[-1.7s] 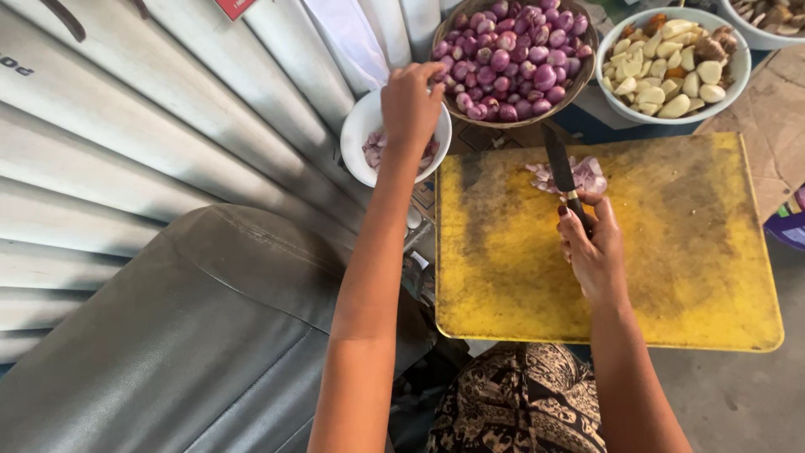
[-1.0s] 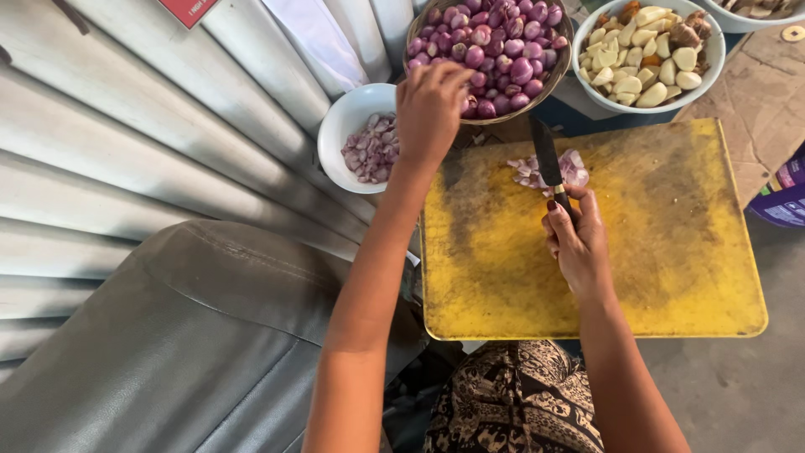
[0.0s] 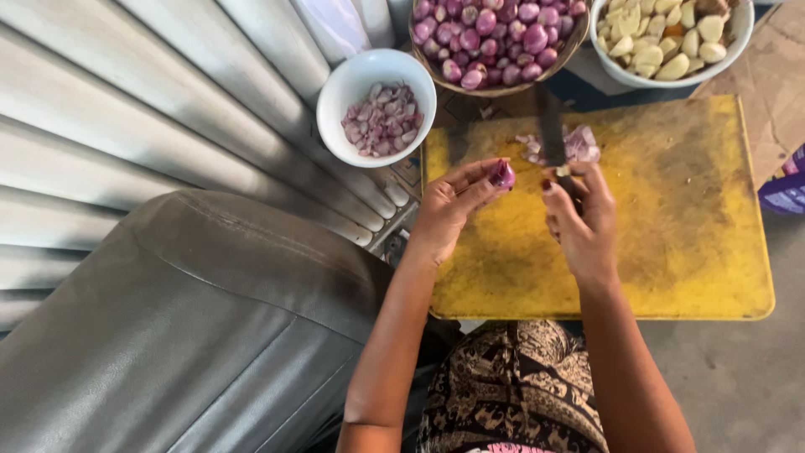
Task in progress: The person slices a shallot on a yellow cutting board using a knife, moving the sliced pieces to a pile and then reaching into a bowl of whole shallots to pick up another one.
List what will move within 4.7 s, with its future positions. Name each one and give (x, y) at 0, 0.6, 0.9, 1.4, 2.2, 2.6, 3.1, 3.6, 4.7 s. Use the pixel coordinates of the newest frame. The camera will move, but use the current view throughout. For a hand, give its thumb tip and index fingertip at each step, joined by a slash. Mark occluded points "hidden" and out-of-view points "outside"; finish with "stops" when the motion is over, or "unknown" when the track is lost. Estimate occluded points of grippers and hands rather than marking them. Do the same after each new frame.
black-handled kitchen knife: (556, 154) (539, 146) (561, 109) (585, 72) (549, 165) (529, 177) (528, 172) (528, 174) (537, 179)
small purple shallot: (502, 176) (502, 182) (468, 175) (484, 191) (493, 164) (501, 158) (512, 146) stops
left hand: (494, 184)/(500, 162) (495, 197)/(493, 167) (473, 186)/(472, 166) (486, 203)/(488, 175) (493, 172)/(497, 150) (494, 164)/(496, 147) (507, 155)/(508, 141) (507, 160)/(505, 154) (509, 154)/(506, 154)
right hand: (551, 187)/(555, 180) (521, 175)/(518, 177) (541, 137)/(534, 147) (573, 88)/(567, 77) (546, 212)/(558, 180) (532, 223)/(544, 180) (528, 218)/(538, 176) (530, 224)/(536, 181) (542, 230)/(548, 192)

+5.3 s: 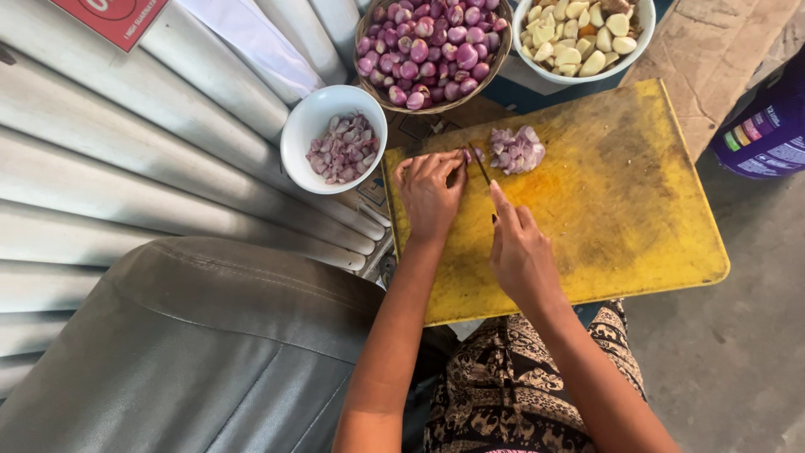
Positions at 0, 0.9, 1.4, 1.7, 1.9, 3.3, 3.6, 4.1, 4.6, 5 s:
right hand: (497, 221)/(497, 183) (493, 225)/(490, 186) (486, 211)/(482, 172) (500, 231)/(498, 195) (511, 225)/(508, 190) (485, 212)/(485, 175) (487, 217)/(488, 177) (502, 223)/(501, 187) (485, 220)/(485, 178) (501, 219)/(500, 187)

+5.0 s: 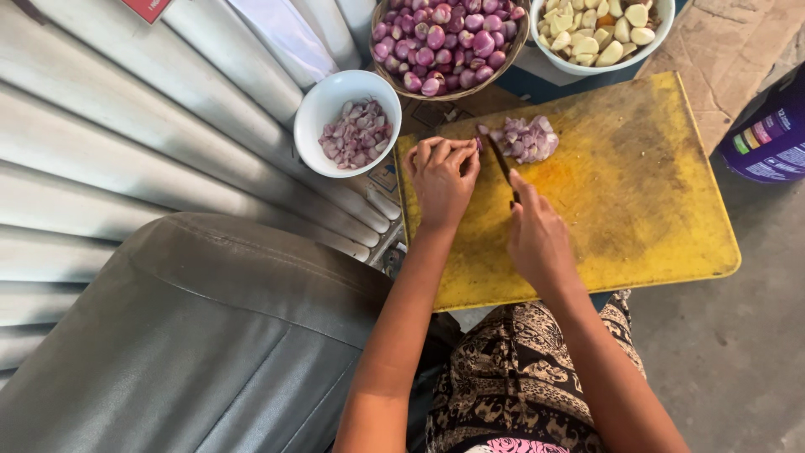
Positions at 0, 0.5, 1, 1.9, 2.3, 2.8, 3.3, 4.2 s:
black-handled kitchen knife: (504, 167) (495, 163) (487, 155) (507, 173) (497, 167) (487, 158) (497, 176) (496, 174)
right hand: (512, 207)/(512, 175) (506, 205)/(506, 168) (496, 200)/(497, 162) (520, 212)/(521, 177) (508, 208)/(508, 173) (494, 198)/(495, 162) (506, 222)/(507, 184) (508, 211)/(505, 178)

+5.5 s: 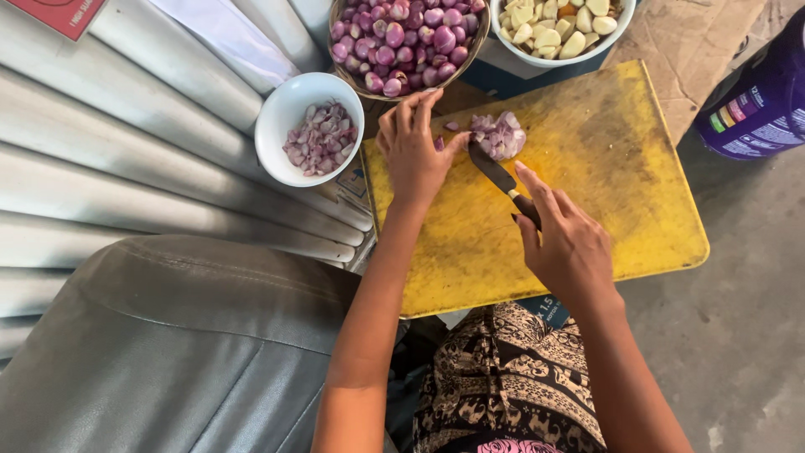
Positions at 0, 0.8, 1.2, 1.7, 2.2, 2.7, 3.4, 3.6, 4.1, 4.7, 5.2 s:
black-handled kitchen knife: (502, 180) (455, 155) (461, 160) (458, 156) (455, 160) (450, 155) (465, 178) (475, 177) (453, 163) stops
left hand: (467, 140)/(440, 90) (433, 153)/(433, 136) (435, 150)/(432, 141) (431, 153)/(431, 144) (435, 156)/(431, 146) (435, 156)/(431, 150) (435, 149)/(432, 150) (434, 148)/(431, 149) (435, 154)/(431, 150) stops
right hand: (521, 215)/(523, 163) (481, 212)/(466, 158) (480, 209)/(474, 166) (478, 201)/(472, 161) (479, 203)/(468, 163) (476, 206)/(460, 157) (488, 222)/(478, 185) (499, 214)/(488, 180) (475, 199)/(465, 164) stops

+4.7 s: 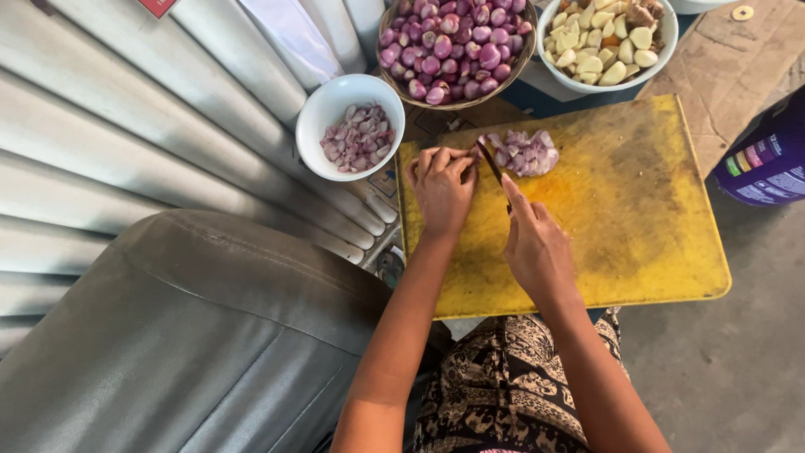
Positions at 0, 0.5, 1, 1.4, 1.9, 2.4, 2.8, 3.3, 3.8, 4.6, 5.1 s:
black-handled kitchen knife: (497, 172) (497, 172) (496, 170) (492, 167) (496, 182) (511, 183) (509, 183) (505, 175) (504, 174) (498, 181) (503, 182)
right hand: (514, 211)/(508, 175) (516, 209)/(511, 174) (515, 207)/(507, 173) (508, 205)/(499, 170) (513, 224)/(505, 190) (528, 219)/(521, 184) (525, 217)/(517, 184) (522, 210)/(515, 176) (520, 214)/(515, 177) (513, 221)/(506, 191) (518, 221)/(514, 186)

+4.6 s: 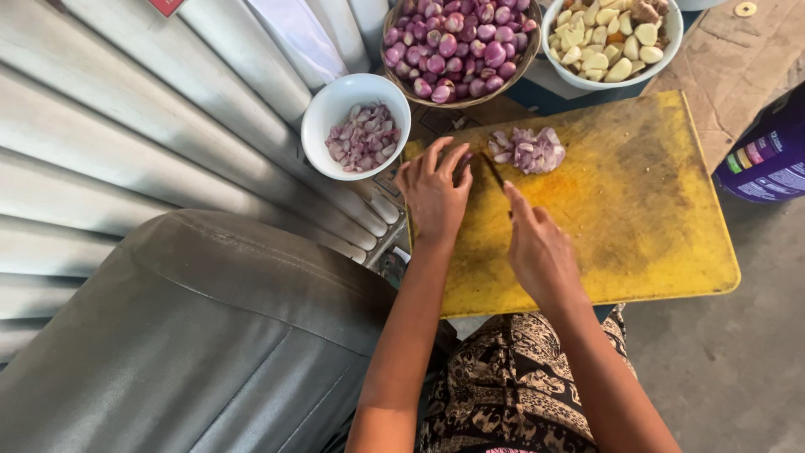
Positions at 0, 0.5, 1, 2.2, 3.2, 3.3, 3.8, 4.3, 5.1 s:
black-handled kitchen knife: (499, 180) (505, 180) (501, 179) (483, 174) (492, 178) (492, 180) (492, 179) (485, 176) (504, 185)
left hand: (465, 167)/(462, 149) (472, 166)/(464, 154) (470, 169)/(469, 154) (469, 171)/(468, 163) stops
right hand: (515, 220)/(508, 190) (520, 219)/(515, 184) (517, 218)/(512, 183) (503, 227)/(491, 177) (507, 223)/(501, 185) (505, 224)/(499, 187) (507, 225)/(501, 183) (505, 234)/(494, 185) (519, 220)/(512, 186)

